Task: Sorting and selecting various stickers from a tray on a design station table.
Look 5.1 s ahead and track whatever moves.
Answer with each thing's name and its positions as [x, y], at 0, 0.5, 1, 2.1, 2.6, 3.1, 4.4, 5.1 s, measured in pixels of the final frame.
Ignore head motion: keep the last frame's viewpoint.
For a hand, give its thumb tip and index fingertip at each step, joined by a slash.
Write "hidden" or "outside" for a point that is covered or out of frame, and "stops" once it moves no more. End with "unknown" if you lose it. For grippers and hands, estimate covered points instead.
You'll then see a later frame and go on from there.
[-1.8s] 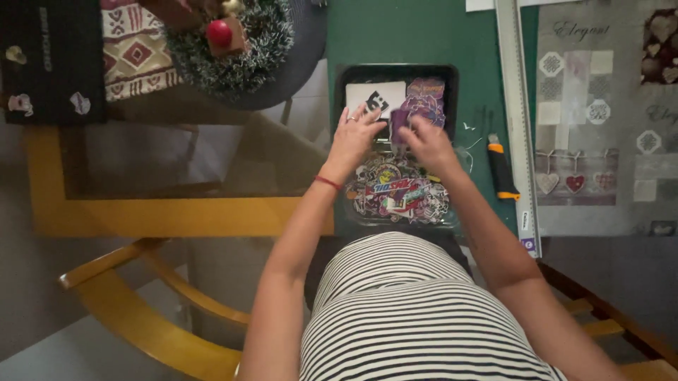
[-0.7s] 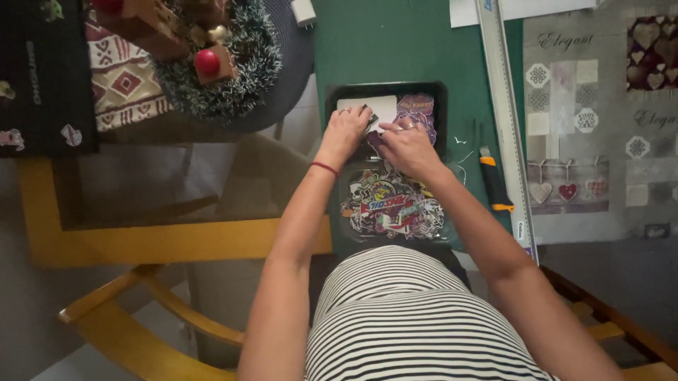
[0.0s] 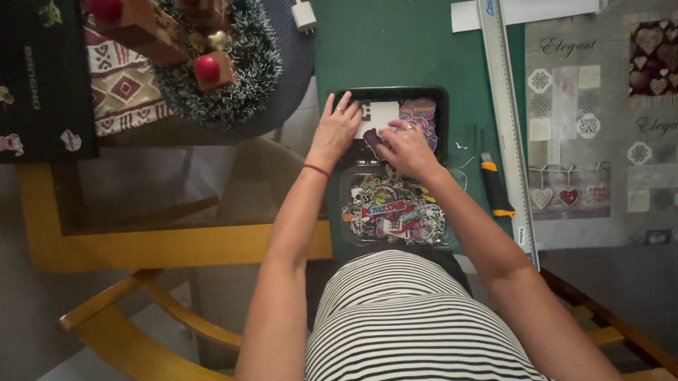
small dark purple sticker: [372, 139] [356, 136] [351, 147] [345, 146] [345, 146] [345, 146] hidden hidden
red and blue lettered sticker: [389, 207] [389, 207] [389, 207] [378, 175] [355, 170] [420, 120] [344, 148] [344, 148]
left hand: [357, 118]/[363, 109] [352, 129]/[355, 113] [351, 159]/[353, 137] [374, 196]/[374, 184] [354, 185]/[348, 169] [366, 196]/[367, 181] [355, 205]/[358, 193] [358, 211]/[362, 200]
right hand: [378, 147]/[386, 144] [369, 147]/[373, 130] [390, 220]/[393, 199] [384, 191]/[383, 186] [368, 166]/[363, 164] [435, 128]/[427, 120] [385, 210]/[381, 184] [386, 224]/[379, 201]

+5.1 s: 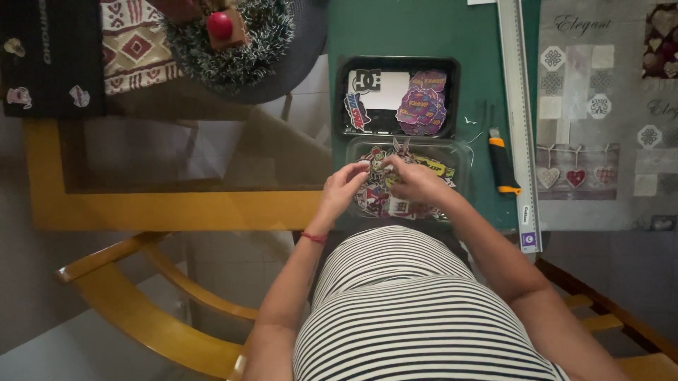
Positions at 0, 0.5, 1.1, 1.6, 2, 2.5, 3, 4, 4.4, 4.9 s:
yellow smiley sticker: hidden [405, 153] [383, 164] [377, 138] [364, 114] [356, 111] hidden hidden hidden hidden
bunch of red and pink stickers: hidden [382, 166] [366, 163] [352, 156] [351, 162] [342, 143] [351, 127] [347, 119] [334, 117] [324, 105]
pink Danger sticker: hidden hidden hidden hidden [364, 177] [360, 158] [368, 142] [367, 131] [355, 127] [369, 127]
left hand: [366, 177]/[370, 166] [377, 163]/[374, 154] [374, 167]/[367, 156] [362, 158]/[354, 150] [353, 163]/[346, 154] [344, 145]/[337, 137] [351, 130]/[344, 123] [350, 121]/[342, 115] [336, 119]/[329, 114] [325, 106]/[317, 106]
right hand: [393, 192]/[387, 169] [400, 169]/[406, 144] [387, 148]/[388, 143] [385, 133]/[381, 131] [368, 111]/[369, 104] [362, 109]/[364, 119] [373, 128]/[369, 123] [370, 126]/[369, 124] [369, 115]/[376, 108] [378, 128]/[388, 120]

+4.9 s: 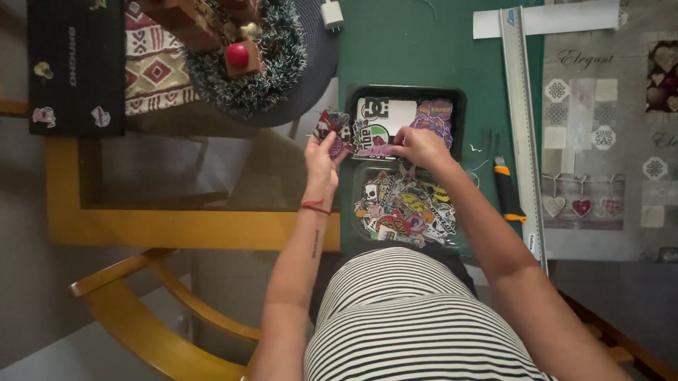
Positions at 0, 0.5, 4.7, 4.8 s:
bunch of red and pink stickers: [333, 129] [359, 131] [376, 107] [373, 109]
left hand: [334, 131]/[326, 131] [360, 132]/[357, 133] [372, 116]/[372, 110] [371, 117]/[369, 109]
right hand: [385, 153]/[395, 145] [380, 139]/[381, 139] [517, 152]/[528, 141] [399, 107]/[410, 85]

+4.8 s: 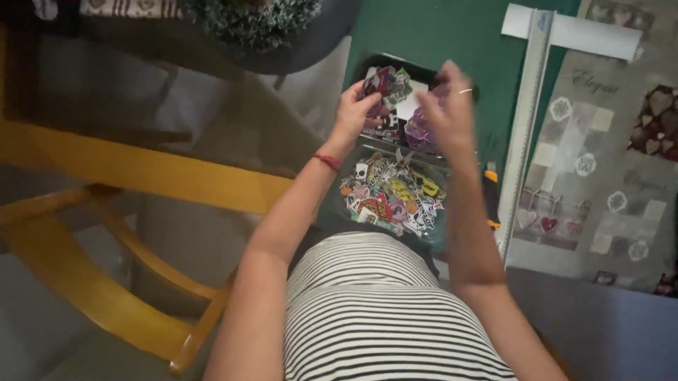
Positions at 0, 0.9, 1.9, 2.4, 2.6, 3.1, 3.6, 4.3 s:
bunch of red and pink stickers: [387, 88] [391, 87] [402, 91] stops
bunch of yellow and orange stickers: hidden hidden [403, 191] [408, 186] [421, 184] [429, 166] [385, 166] [361, 163]
gray cartoon rabbit sticker: hidden hidden [403, 167] [420, 160] [429, 157] [454, 146] [404, 142] [348, 137]
left hand: [382, 96]/[382, 87] [370, 94]/[373, 86] [371, 170]/[379, 164] [374, 184]/[382, 178] [372, 184]/[381, 179] [410, 182]/[414, 158] [385, 156]/[381, 155] [358, 156]/[354, 157]
right hand: [420, 94]/[435, 73] [416, 80]/[419, 76] [409, 194]/[416, 175] [407, 198]/[414, 184] [423, 199]/[429, 187] [425, 179]/[429, 167] [395, 188]/[400, 149] [411, 150]/[414, 137]

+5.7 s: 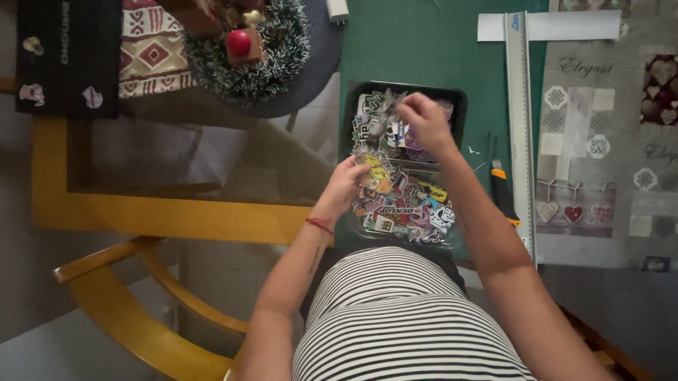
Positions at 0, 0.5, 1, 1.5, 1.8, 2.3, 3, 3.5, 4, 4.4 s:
bunch of yellow and orange stickers: [373, 171] [361, 183] [364, 177] [374, 152] [373, 148] [369, 148] [366, 146] [348, 155] [355, 147] [337, 152]
gray cartoon rabbit sticker: [381, 116] [401, 106] [404, 115] stops
orange cartoon sticker: [381, 185] [369, 194] [374, 190] [387, 164] [387, 160] [377, 162] [375, 159] [356, 155] [359, 142] [366, 146]
left hand: [371, 168]/[370, 161] [359, 175]/[359, 168] [364, 171]/[363, 166] [378, 150]/[370, 146] [377, 151]/[368, 138] [369, 150]/[361, 138] [366, 148]/[357, 136] [346, 148]/[342, 136] [358, 144]/[353, 131] [337, 142]/[333, 131]
right hand: [395, 111]/[395, 110] [409, 97]/[410, 94] [413, 107]/[420, 96] [379, 152]/[392, 145] [384, 138]/[393, 148] [390, 129]/[390, 127] [372, 140]/[377, 135] [385, 134]/[381, 125] [372, 140]/[377, 142] [374, 144]/[381, 137]

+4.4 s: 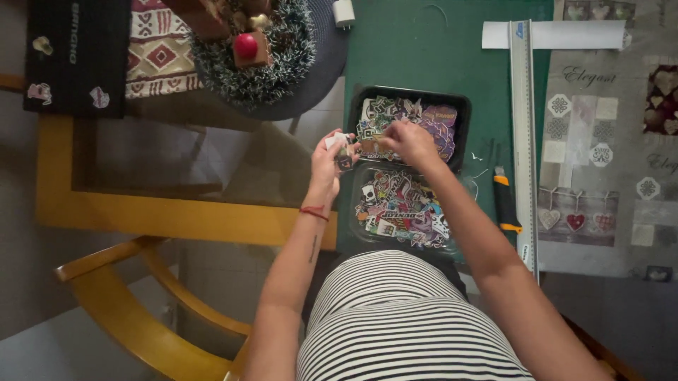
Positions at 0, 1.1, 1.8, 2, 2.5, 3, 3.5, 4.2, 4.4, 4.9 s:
pale square sticker: hidden [352, 135] [369, 108] stops
white square sticker with orange picture: hidden hidden [348, 148] [354, 141] [372, 108] stops
bunch of brown and purple stickers: hidden hidden hidden hidden hidden hidden [402, 180] [396, 196] [410, 185] [423, 174]
left hand: [344, 141]/[340, 130] [354, 134]/[349, 128] [346, 143]/[349, 136] [357, 143]/[351, 128] [358, 158]/[359, 147] [368, 193]/[373, 182] [367, 192]/[372, 184] [378, 202]/[383, 193] [378, 201]/[384, 192] [374, 191]/[381, 185]
right hand: [380, 143]/[387, 137] [371, 132]/[378, 132] [371, 106]/[384, 95] [359, 132]/[362, 130] [375, 130]/[380, 112] [400, 189]/[405, 183] [394, 195]/[397, 182] [403, 198]/[406, 184] [415, 188]/[419, 167] [430, 172]/[444, 136]

